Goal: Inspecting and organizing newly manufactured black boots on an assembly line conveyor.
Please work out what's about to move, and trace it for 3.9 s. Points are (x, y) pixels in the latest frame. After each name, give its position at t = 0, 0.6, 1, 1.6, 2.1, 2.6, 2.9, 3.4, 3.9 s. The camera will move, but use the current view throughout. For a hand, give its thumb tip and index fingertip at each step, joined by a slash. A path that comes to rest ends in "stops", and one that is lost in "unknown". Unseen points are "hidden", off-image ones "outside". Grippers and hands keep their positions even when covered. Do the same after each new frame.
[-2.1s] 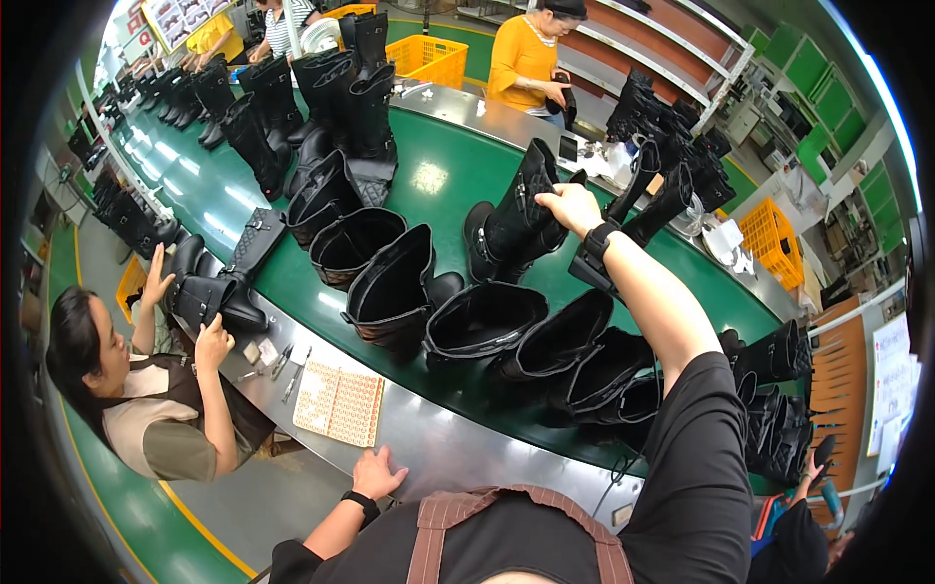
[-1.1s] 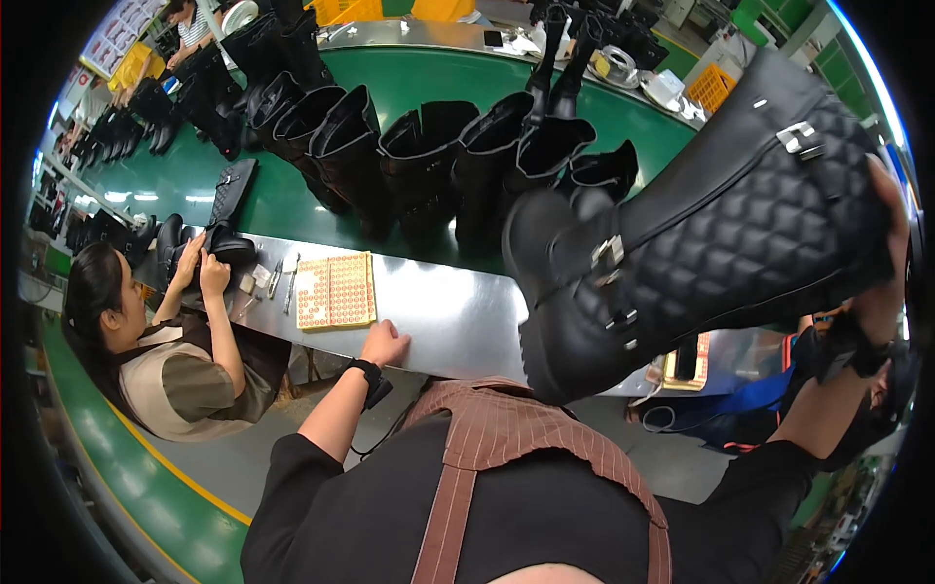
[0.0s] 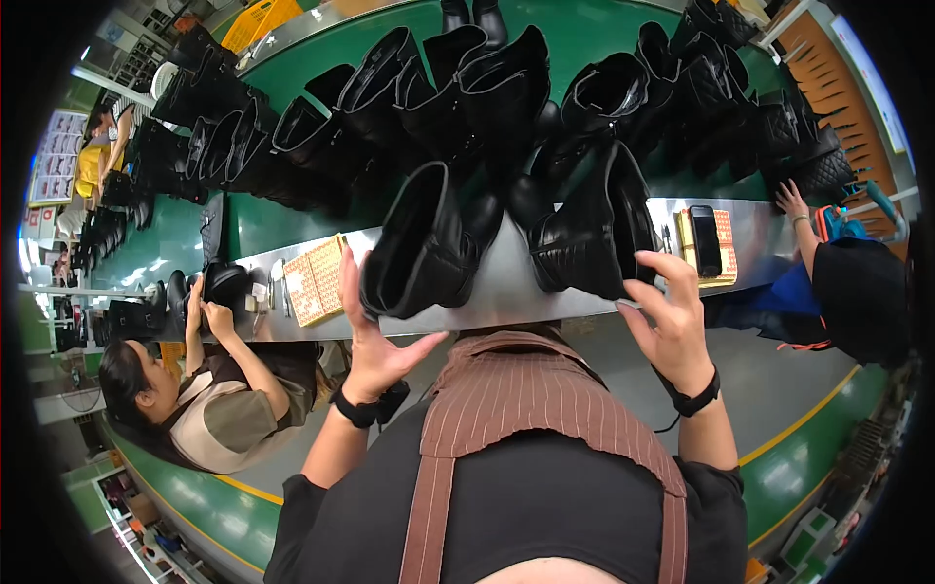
black quilted tall boot: (431, 248) (429, 246) (417, 253) (456, 256) (460, 238) (453, 246) (463, 240) (496, 250) (464, 255)
black quilted tall boot: (587, 234) (580, 226) (619, 238) (628, 236) stops
left hand: (437, 331)/(375, 273) (470, 297)/(463, 293) (477, 304)/(466, 289) (468, 329)/(439, 278) (465, 293)/(458, 274) (439, 263)/(431, 265) (463, 318)/(460, 296) (485, 352)/(470, 342) (386, 325)/(366, 246)
right hand: (628, 310)/(634, 286) (535, 289)/(543, 272) (565, 289)/(573, 274) (539, 304)/(544, 305) (471, 271)/(480, 273) (489, 280)/(498, 284) (500, 283)/(508, 283) (522, 212)/(523, 211) (537, 255)/(529, 231)

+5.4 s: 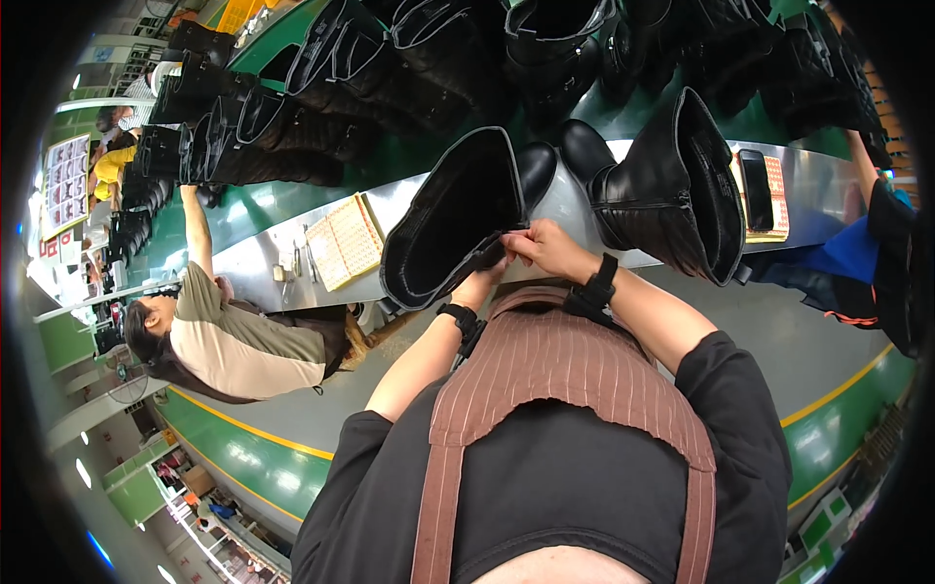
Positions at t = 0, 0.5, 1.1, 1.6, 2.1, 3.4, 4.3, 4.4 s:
black quilted tall boot: (460, 216) (457, 207) (452, 206) (385, 219) (344, 151) (597, 6) (368, 0) (377, 7)
black quilted tall boot: (660, 190) (660, 190) (633, 179) (691, 164) (690, 64) (749, 138) outside outside
left hand: (512, 262)/(497, 249) (512, 262)/(494, 247) (507, 242)/(507, 245) (436, 283)/(432, 237) (395, 209)/(426, 177) (393, 115)/(439, 96) (335, 154)/(380, 105) (336, 152)/(387, 103)
right hand: (503, 240)/(512, 261) (607, 335)/(588, 312) (587, 223)/(583, 223) (692, 239)/(658, 215) (647, 147)/(602, 133) (619, 76)/(543, 70) (607, 75)/(544, 54) (608, 75)/(544, 54)

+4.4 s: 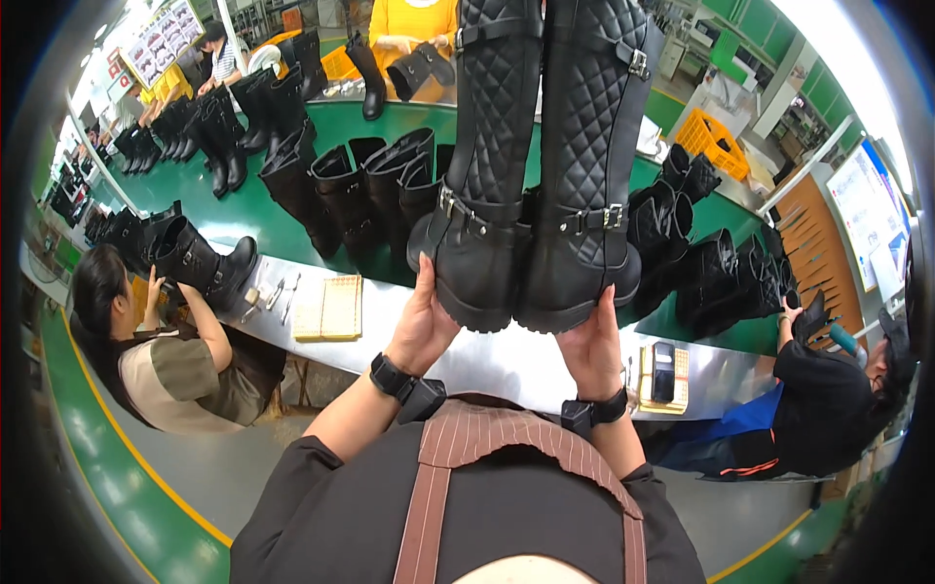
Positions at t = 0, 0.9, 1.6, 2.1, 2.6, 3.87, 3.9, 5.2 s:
black quilted tall boot: (485, 168) (588, 282) (627, 157) (598, 101) (564, 151) (573, 139) stops
black quilted tall boot: (584, 175) (639, 367) (665, 237) (602, 63) (546, 142) (541, 134) stops
black quilted tall boot: (392, 187) (392, 187) (392, 187) (392, 187) (392, 187) (392, 187) (392, 187) (352, 199)
black quilted tall boot: (424, 197) (424, 197) (424, 197) (424, 197) (424, 197) (424, 197) (424, 197) (411, 238)
left hand: (420, 257)/(465, 244) (503, 292)/(525, 293) (488, 276)/(524, 297) (401, 326)/(414, 332) (394, 339)/(408, 354) (404, 245)/(392, 232) (401, 242)/(384, 224) (400, 224)/(379, 230)
right hand: (611, 290)/(577, 264) (720, 319)/(818, 206) (773, 177)/(765, 176) (667, 35)/(688, 52) (578, 117)/(585, 125) (593, 358)/(594, 356) (584, 369)/(586, 367) (531, 377)/(529, 368)

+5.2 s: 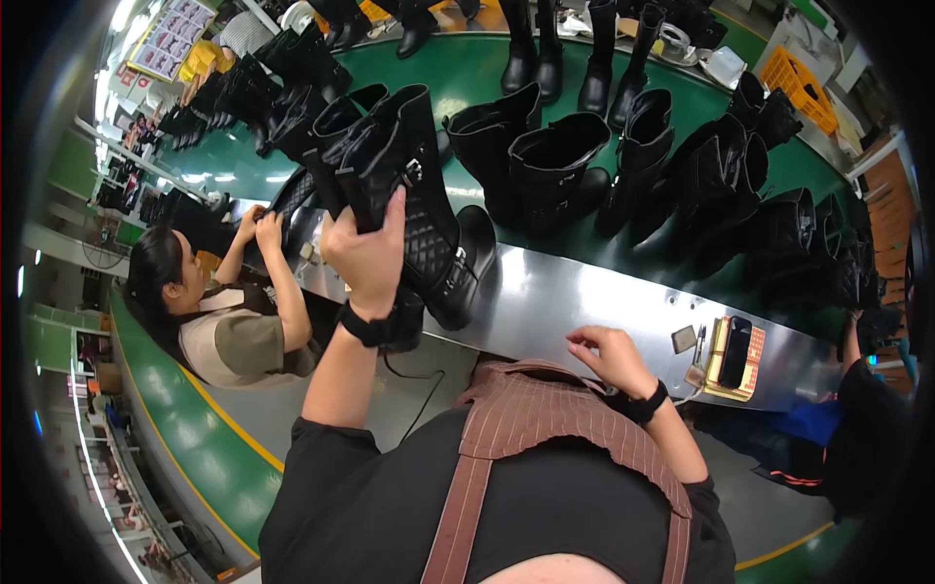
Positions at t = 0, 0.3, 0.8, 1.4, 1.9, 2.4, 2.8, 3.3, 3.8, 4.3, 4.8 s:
black quilted tall boot: (351, 168) (479, 268) (457, 314) (485, 289) (523, 295) (501, 310) (476, 316) (485, 308) (484, 311) (503, 290) (545, 294)
black quilted tall boot: (416, 204) (518, 251) (547, 285) (680, 295) (702, 315) stops
left hand: (400, 191)/(379, 200) (520, 327)/(500, 302) (489, 371)/(471, 353) (499, 355)/(506, 334) (494, 382)/(510, 380) (462, 402)/(472, 343) (501, 364)/(497, 341) (513, 352)/(511, 341) (519, 360)/(515, 348) (473, 364)/(450, 335) (507, 322)/(521, 310)
right hand: (571, 348)/(572, 336) (539, 353)/(567, 267) (547, 362)/(558, 343) (696, 359)/(706, 347) (559, 348)/(595, 258) (575, 321)/(568, 305) (527, 340)/(533, 336) (525, 336)/(527, 348) (517, 338)/(515, 355) (507, 322)/(509, 330) (511, 329)/(510, 336)

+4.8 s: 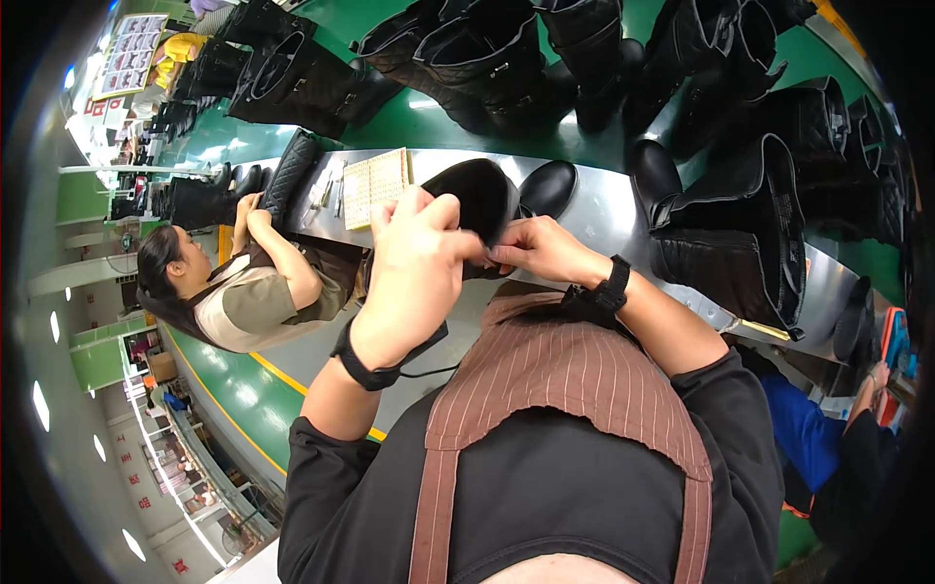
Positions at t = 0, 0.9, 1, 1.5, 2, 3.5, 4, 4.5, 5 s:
black quilted tall boot: (475, 207) (437, 240) (449, 229) (452, 197) stops
left hand: (461, 245)/(475, 229) (511, 248)/(511, 250) (510, 244)/(510, 246) (552, 284)/(544, 277) (649, 245)/(647, 236) (732, 252)/(722, 269) (729, 252)/(715, 269) (727, 255)/(714, 276) (741, 256)/(726, 283)
right hand: (488, 252)/(492, 259) (500, 300)/(496, 286) (514, 303)/(502, 274) (735, 337)/(720, 326) (679, 309)/(702, 274) (798, 313)/(817, 277) (851, 284)/(866, 257) (783, 271)/(794, 259) (673, 279)/(700, 241)

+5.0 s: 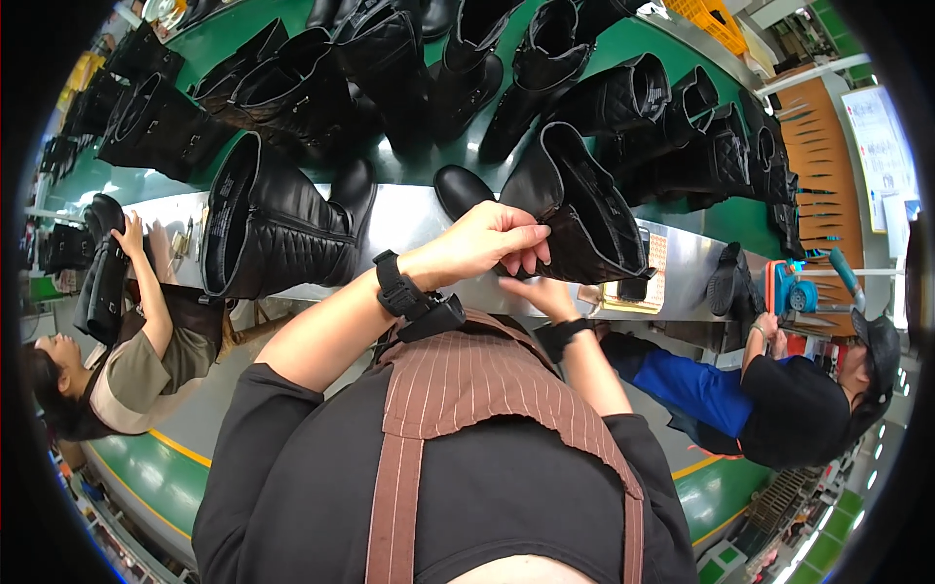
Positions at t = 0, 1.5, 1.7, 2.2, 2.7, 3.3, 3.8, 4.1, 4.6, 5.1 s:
black quilted tall boot: (280, 222) (276, 226) (272, 205) (273, 196) (649, 182) (356, 23) (361, 28) (367, 29) (496, 69) (431, 126)
black quilted tall boot: (567, 212) (578, 189) (589, 176) (541, 206) (560, 35) (527, 9) (507, 7) (498, 16) (514, 203) (516, 190)
left hand: (550, 232)/(543, 261) (332, 286)/(329, 246) (343, 270)/(345, 222) (388, 228)/(386, 188) (340, 183)/(321, 116) (291, 163)/(367, 142) (277, 178)/(332, 146) (280, 180)/(338, 149) (320, 160)/(358, 142) (374, 183)/(405, 201)
right hand: (505, 276)/(528, 236) (518, 277)/(511, 246) (540, 259)/(508, 240) (465, 225)/(487, 143) (535, 166)/(492, 146) (559, 190)/(506, 159) (546, 190)/(501, 161) (539, 190)/(493, 159) (526, 235)/(592, 145) (580, 151)/(593, 98)

